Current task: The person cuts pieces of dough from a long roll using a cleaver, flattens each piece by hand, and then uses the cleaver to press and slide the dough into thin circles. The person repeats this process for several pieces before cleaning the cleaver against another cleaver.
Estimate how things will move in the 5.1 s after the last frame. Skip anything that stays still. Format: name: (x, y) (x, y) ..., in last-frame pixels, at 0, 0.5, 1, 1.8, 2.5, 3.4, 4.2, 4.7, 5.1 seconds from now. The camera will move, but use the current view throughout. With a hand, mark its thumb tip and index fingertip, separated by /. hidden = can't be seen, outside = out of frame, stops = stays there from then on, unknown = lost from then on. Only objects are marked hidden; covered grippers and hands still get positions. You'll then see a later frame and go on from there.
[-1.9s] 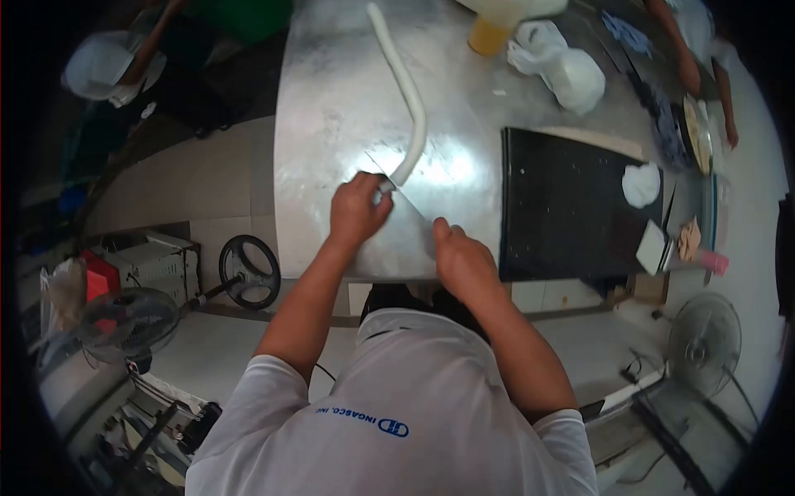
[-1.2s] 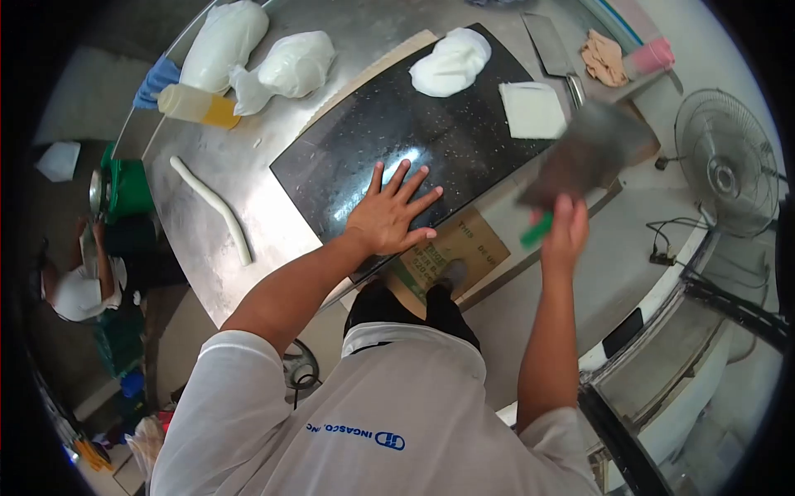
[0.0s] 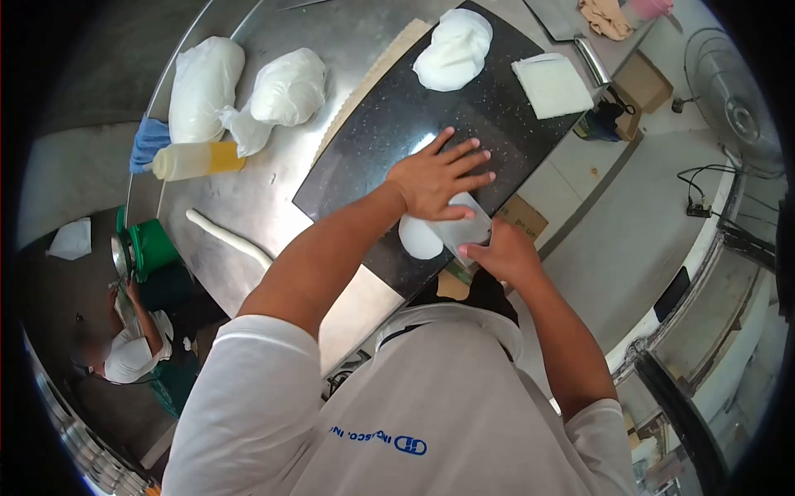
green-handled cleaver: (460, 223) (463, 220) (470, 228) (480, 222) (433, 232) (569, 159) (324, 287) (366, 299) (600, 222)
small dough piece: (420, 238) (420, 238) (420, 238) (420, 238) (427, 237) (434, 68) stops
left hand: (470, 211)/(489, 173) (477, 201)/(496, 162) (484, 202)/(494, 161) (495, 208)/(511, 164) (417, 225)/(413, 206) (402, 88)/(390, 74) (286, 300)/(278, 301) (275, 286)/(281, 293) (471, 228)/(464, 183)
right hand: (463, 251)/(489, 218) (467, 254)/(490, 226) (476, 251)/(499, 219) (485, 243)/(507, 213) (437, 269)/(457, 250) (580, 210)/(586, 202) (360, 308)/(363, 299) (405, 315)/(408, 304) (600, 268)/(591, 259)

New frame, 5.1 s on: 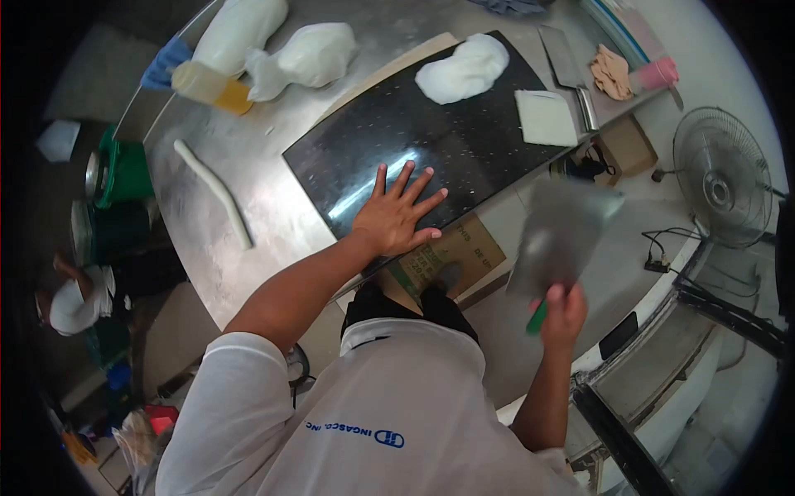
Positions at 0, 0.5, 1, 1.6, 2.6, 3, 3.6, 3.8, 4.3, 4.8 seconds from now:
green-handled cleaver: (559, 242) (441, 237) (416, 260) (443, 255) (466, 233) (447, 242) (397, 217) (399, 222) (480, 210) (530, 204)
small dough piece: hidden hidden hidden (404, 230) (404, 230) (404, 230) (391, 227) (398, 232) (471, 225) (507, 122)
left hand: (439, 228)/(442, 188) (444, 233)/(463, 194) (433, 252)/(463, 225) (452, 253)/(478, 227) (484, 224)/(506, 192) (462, 236)/(490, 204) (385, 201)/(395, 169) (388, 214)/(395, 193) (475, 199)/(476, 189) (486, 89)/(482, 85)
right hand: (553, 281)/(546, 275) (450, 260)/(455, 253) (419, 285)/(436, 261) (435, 281)/(468, 258) (466, 252)/(489, 232) (443, 265)/(467, 244) (388, 257)/(417, 245) (398, 261)/(422, 253) (489, 254)/(501, 243) (536, 246)/(543, 240)

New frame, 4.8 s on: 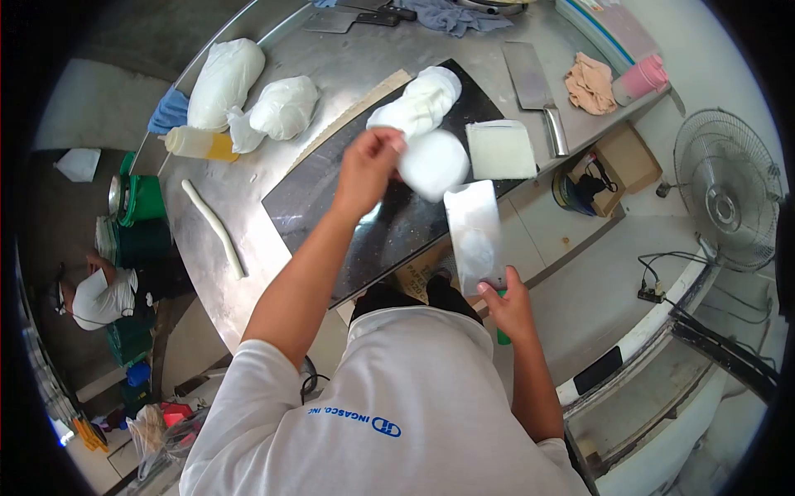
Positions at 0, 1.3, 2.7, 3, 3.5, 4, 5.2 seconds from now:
green-handled cleaver: (476, 241) (237, 315) (361, 303) (369, 283) (364, 297) (369, 307) (396, 259)
long dough roll: (217, 226) (206, 265) (206, 241) stops
small dough piece: (434, 165) (373, 127) stops
left hand: (401, 139)/(401, 133) (245, 318)/(240, 314) (373, 290)/(396, 263) (381, 273)/(404, 243) (370, 297)/(396, 273) (375, 307)/(401, 283) (409, 256)/(437, 224)
right hand: (479, 283)/(491, 276) (264, 325)/(261, 320) (374, 309)/(389, 301) (375, 299)/(389, 280) (362, 321)/(393, 303) (368, 329)/(397, 307) (393, 279)/(424, 264)

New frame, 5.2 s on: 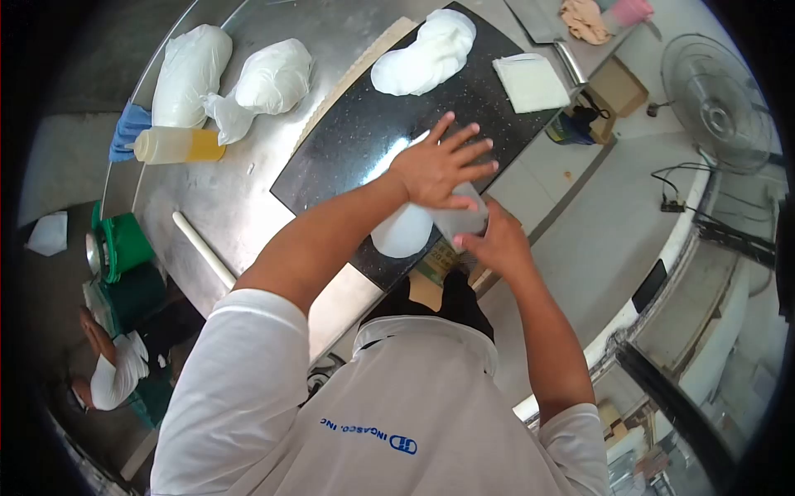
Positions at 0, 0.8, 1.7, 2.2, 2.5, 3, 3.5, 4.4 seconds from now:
green-handled cleaver: (457, 213) (412, 245) (532, 107) (370, 264) (319, 310) (442, 292) (528, 109) (441, 237)
long dough roll: (209, 255) (209, 255) (216, 264) (259, 250) (254, 251) (261, 245) stops
small dough piece: (401, 231) (408, 251) (399, 81) stops
left hand: (474, 205)/(496, 164) (396, 240)/(393, 232) (269, 288)/(239, 301) (318, 307)/(300, 304) (311, 312)/(299, 310) (359, 269)/(350, 263) (444, 181)/(427, 145) (450, 241)/(474, 207)
right hand: (458, 236)/(484, 213) (428, 284)/(443, 267) (533, 137)/(531, 142) (407, 305)/(409, 294) (362, 331)/(363, 322) (474, 326)/(480, 316) (533, 138)/(528, 145) (444, 266)/(469, 237)

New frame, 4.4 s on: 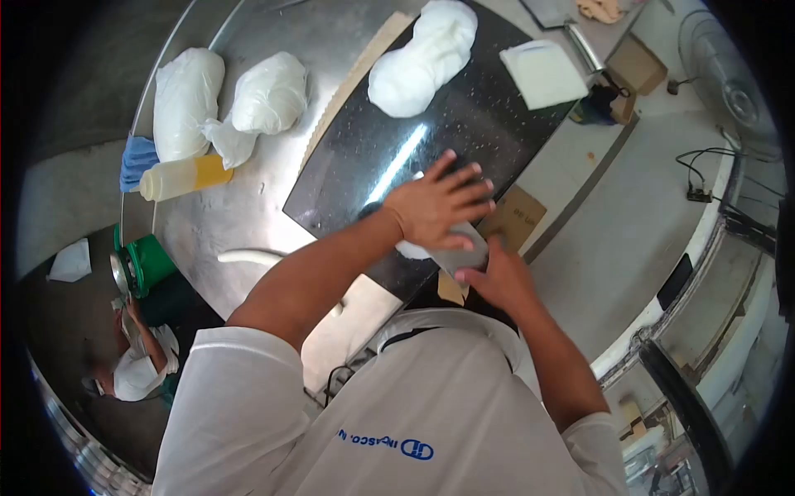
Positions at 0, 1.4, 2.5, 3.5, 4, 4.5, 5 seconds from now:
green-handled cleaver: (457, 246) (486, 229) (414, 244) (583, 136) (493, 175) (320, 332) (512, 280)
small dough piece: (414, 247) (414, 247) (422, 230) (386, 97) stops
left hand: (465, 251)/(489, 214) (499, 215)/(508, 171) (398, 236)/(399, 206) (351, 158)/(339, 144) (342, 299)/(324, 306) (317, 328)/(307, 330) (427, 265)/(416, 230)
right hand: (460, 274)/(487, 241) (494, 250)/(512, 219) (422, 282)/(441, 264) (591, 196)/(590, 184) (506, 216)/(509, 217) (360, 342)/(357, 334) (534, 320)/(541, 312)

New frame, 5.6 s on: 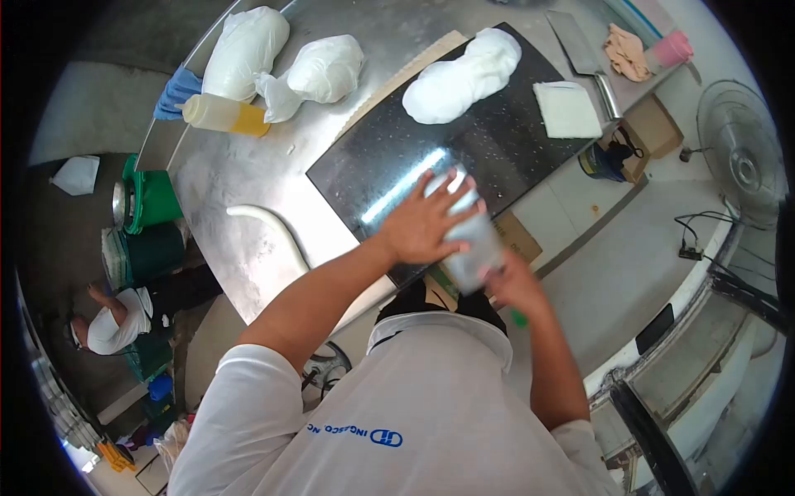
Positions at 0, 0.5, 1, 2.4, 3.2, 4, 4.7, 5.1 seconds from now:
green-handled cleaver: (467, 242) (441, 269) (438, 272) (445, 260) (412, 235) (522, 207) (499, 174) (296, 300)
small dough piece: hidden hidden hidden hidden (414, 229) (479, 160) (417, 108) (417, 108)
left hand: (464, 246)/(476, 202) (452, 265)/(478, 236) (457, 264)/(480, 232) (464, 247)/(483, 210) (397, 229)/(405, 199) (455, 132)/(454, 117) (314, 289)/(300, 291) (298, 301)/(291, 296)
right hand: (481, 266)/(487, 256) (450, 294)/(461, 267) (442, 303)/(469, 271) (450, 288)/(472, 250) (409, 273)/(433, 259) (541, 249)/(551, 238) (508, 211)/(508, 214) (341, 321)/(339, 315)

